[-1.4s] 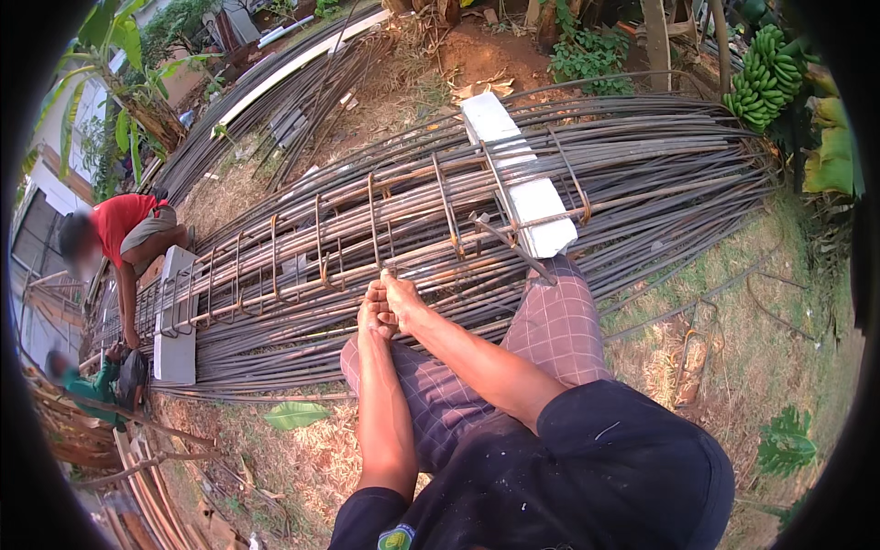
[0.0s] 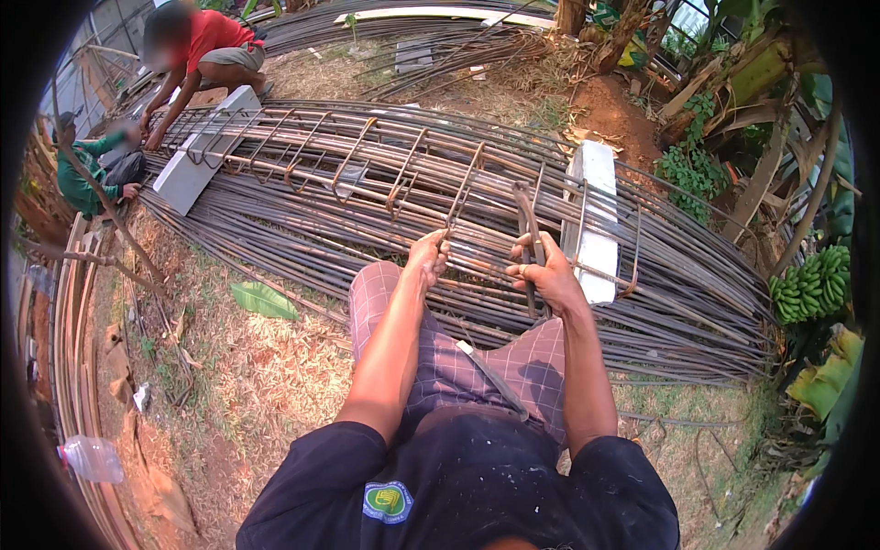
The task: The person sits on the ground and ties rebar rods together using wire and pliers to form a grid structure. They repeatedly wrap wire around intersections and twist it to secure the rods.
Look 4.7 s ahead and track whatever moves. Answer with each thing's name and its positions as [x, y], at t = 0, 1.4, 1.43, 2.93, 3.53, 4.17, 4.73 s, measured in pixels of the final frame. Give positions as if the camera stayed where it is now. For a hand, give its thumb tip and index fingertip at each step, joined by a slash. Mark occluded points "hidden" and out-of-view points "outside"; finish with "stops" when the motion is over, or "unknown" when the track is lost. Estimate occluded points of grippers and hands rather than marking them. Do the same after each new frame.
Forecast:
steel tying pliers: [529, 245] [455, 287] [462, 287] [469, 269] [464, 277] [478, 286] hidden
left hand: [442, 232]/[451, 230] [461, 234]/[477, 249] [465, 234]/[477, 249] [466, 233]/[471, 248] [465, 239]/[474, 237] [480, 253]/[487, 259] [560, 286]/[557, 297]
right hand: [519, 268]/[520, 243] [454, 277]/[449, 285] [460, 275]/[451, 285] [466, 310]/[490, 293] [462, 266]/[454, 300] [490, 299]/[473, 314] [612, 377]/[603, 375]

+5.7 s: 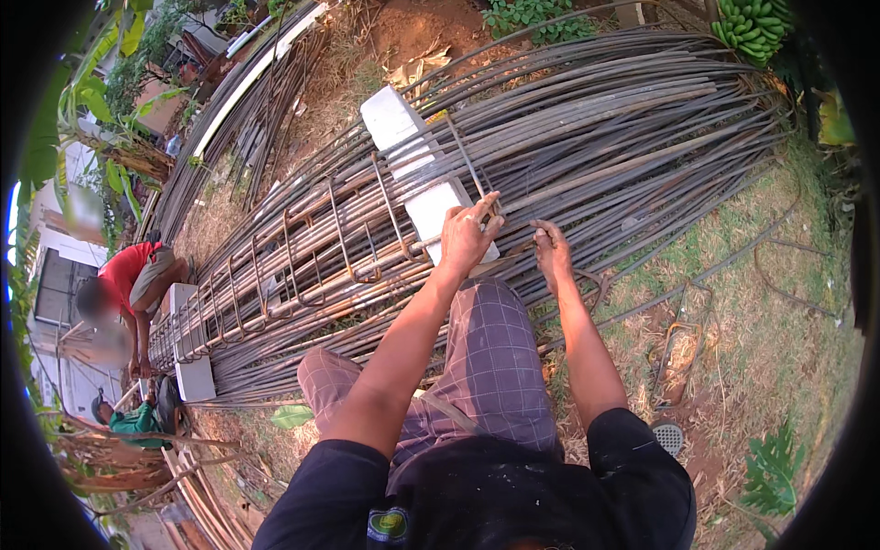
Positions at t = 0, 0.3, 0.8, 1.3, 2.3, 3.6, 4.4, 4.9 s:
left hand: [502, 222]/[497, 193] [504, 225]/[503, 196] [503, 224]/[488, 186] [500, 223]/[498, 208] [482, 218]/[490, 176] [482, 191]/[465, 175] [533, 221]/[536, 221] [518, 199]/[527, 200]
right hand: [537, 230]/[532, 223] [499, 226]/[492, 227] [533, 222]/[528, 215] [500, 226]/[498, 218] [499, 224]/[502, 216] [510, 218]/[514, 213] [517, 206]/[523, 207] [523, 210]/[527, 209]

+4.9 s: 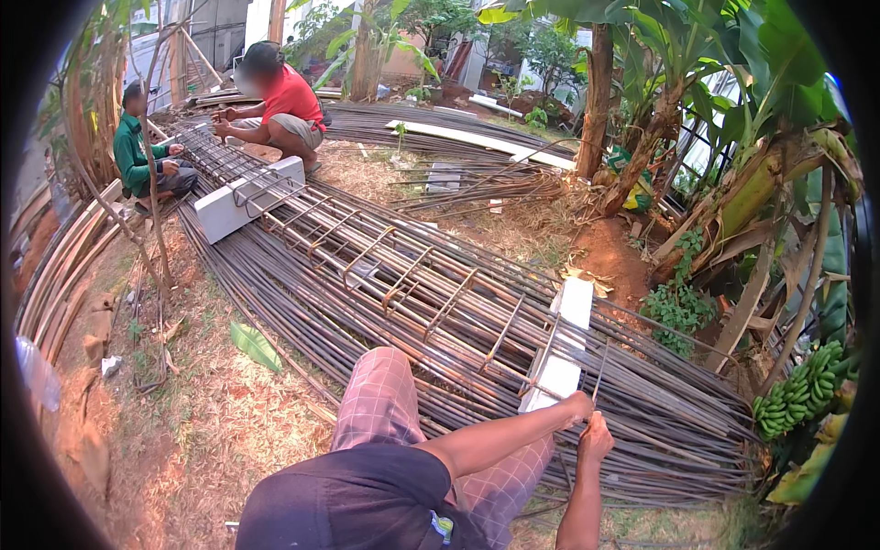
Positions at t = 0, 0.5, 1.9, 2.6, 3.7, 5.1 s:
steel tying pliers: hidden hidden [597, 481] [598, 438] [597, 441] [615, 424]
left hand: [592, 411]/[595, 415] [593, 393]/[593, 399] [581, 489]/[582, 489] [591, 443]/[596, 446] [597, 426]/[605, 434] [622, 445]/[640, 426]
right hand: [591, 418]/[593, 419] [588, 412]/[581, 418] [605, 515]/[616, 500] [606, 452]/[617, 438] [594, 476]/[606, 465] [631, 464]/[649, 447]

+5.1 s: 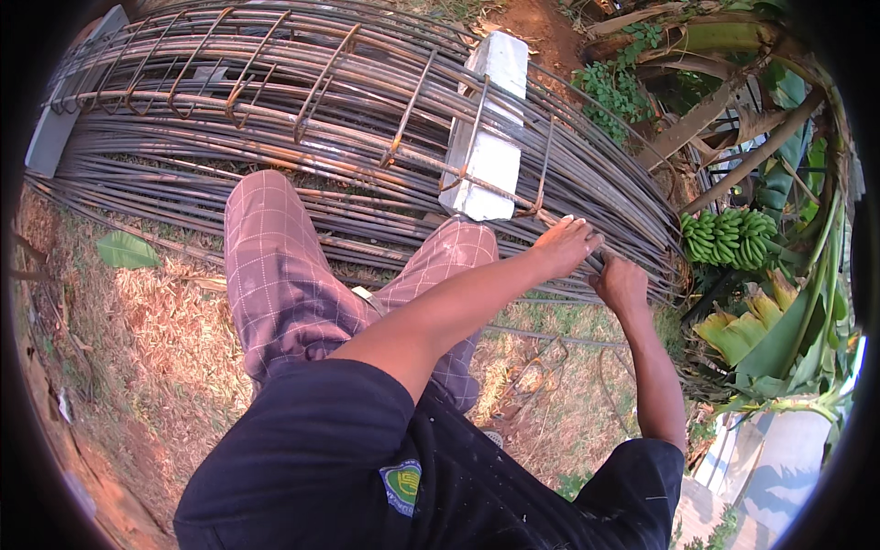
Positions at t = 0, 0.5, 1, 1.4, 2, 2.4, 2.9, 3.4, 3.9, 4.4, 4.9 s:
steel tying pliers: [577, 239] [573, 235] [580, 252] [581, 236] [569, 254] [493, 308] [490, 302] stops
left hand: [577, 256]/[598, 236] [572, 251]/[586, 236] [583, 265]/[598, 249] [582, 264]/[599, 239] [566, 274]/[571, 265] [497, 220]/[504, 196] [462, 143]/[455, 109] [465, 140]/[446, 103] [454, 186]/[458, 126] [430, 146]/[455, 126] [436, 143]/[456, 128]
right hand: [588, 280]/[607, 262] [589, 284]/[619, 239] [580, 286]/[599, 296] [612, 261]/[619, 238] [577, 286]/[588, 285] [472, 324]/[473, 333] [543, 191]/[559, 182] [544, 174]/[557, 162] [525, 202]/[551, 174] [552, 204]/[546, 175] [546, 201]/[546, 184]

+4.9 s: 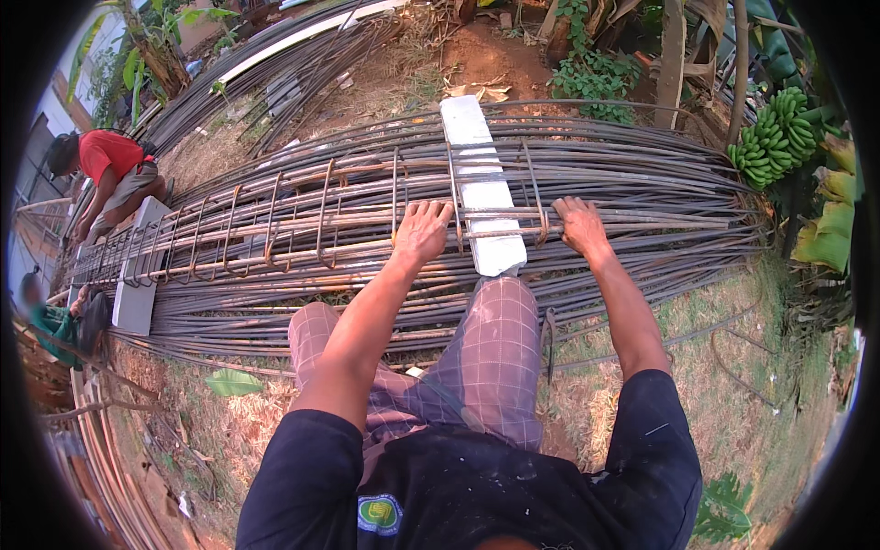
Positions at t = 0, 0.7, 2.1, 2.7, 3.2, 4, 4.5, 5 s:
long rebar cage with stirrups: [326, 214] [280, 227] [302, 221] [299, 216] [282, 224] [263, 232] [249, 239] [243, 236]
left hand: [439, 226]/[448, 205] [377, 265]/[359, 203] [285, 260]/[280, 227] [283, 252]/[279, 225] [272, 258]/[275, 226] [204, 279]/[200, 239] [204, 265]/[205, 243] [201, 259]/[205, 247]
right hand: [567, 223]/[558, 208] [577, 233]/[567, 214] [354, 264]/[356, 255] [356, 244]/[356, 221] [361, 243]/[356, 227] [373, 253]/[361, 223] [258, 288]/[243, 242] [253, 252]/[234, 229]

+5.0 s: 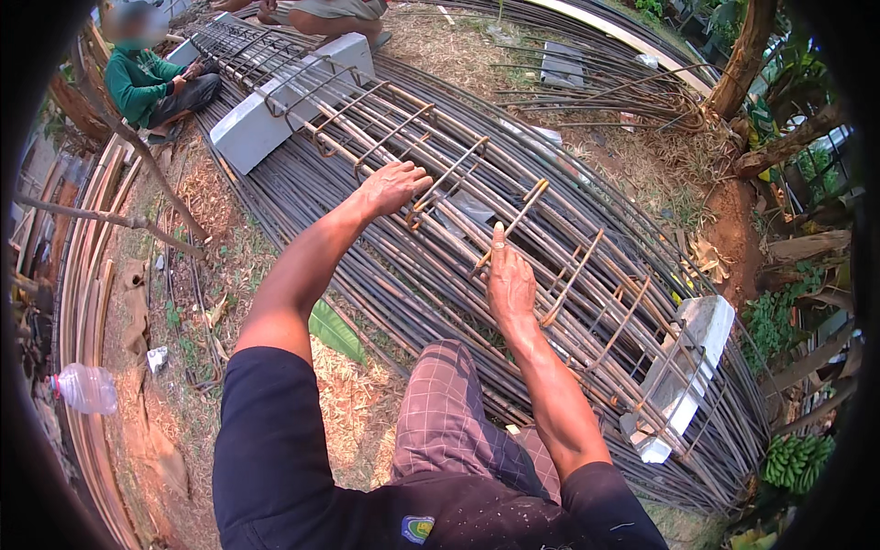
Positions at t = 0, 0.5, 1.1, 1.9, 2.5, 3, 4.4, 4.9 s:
long rebar cage with stirrups: [461, 192] [455, 194] [578, 293] [611, 321] [620, 334] [634, 342] [654, 370] [643, 358]
left hand: [412, 190]/[427, 182] [411, 208]/[421, 193] [365, 258]/[365, 225] [637, 351]/[647, 330] [633, 348]/[637, 335] [623, 348]/[632, 338] [608, 333]/[614, 326] [625, 346]/[625, 335]
right hand: [500, 266]/[504, 226] [498, 278]/[504, 235] [575, 391]/[593, 372] [686, 393]/[690, 389] [683, 401]/[684, 400] [682, 410]/[682, 408] [699, 439]/[702, 435] [701, 440]/[703, 436]

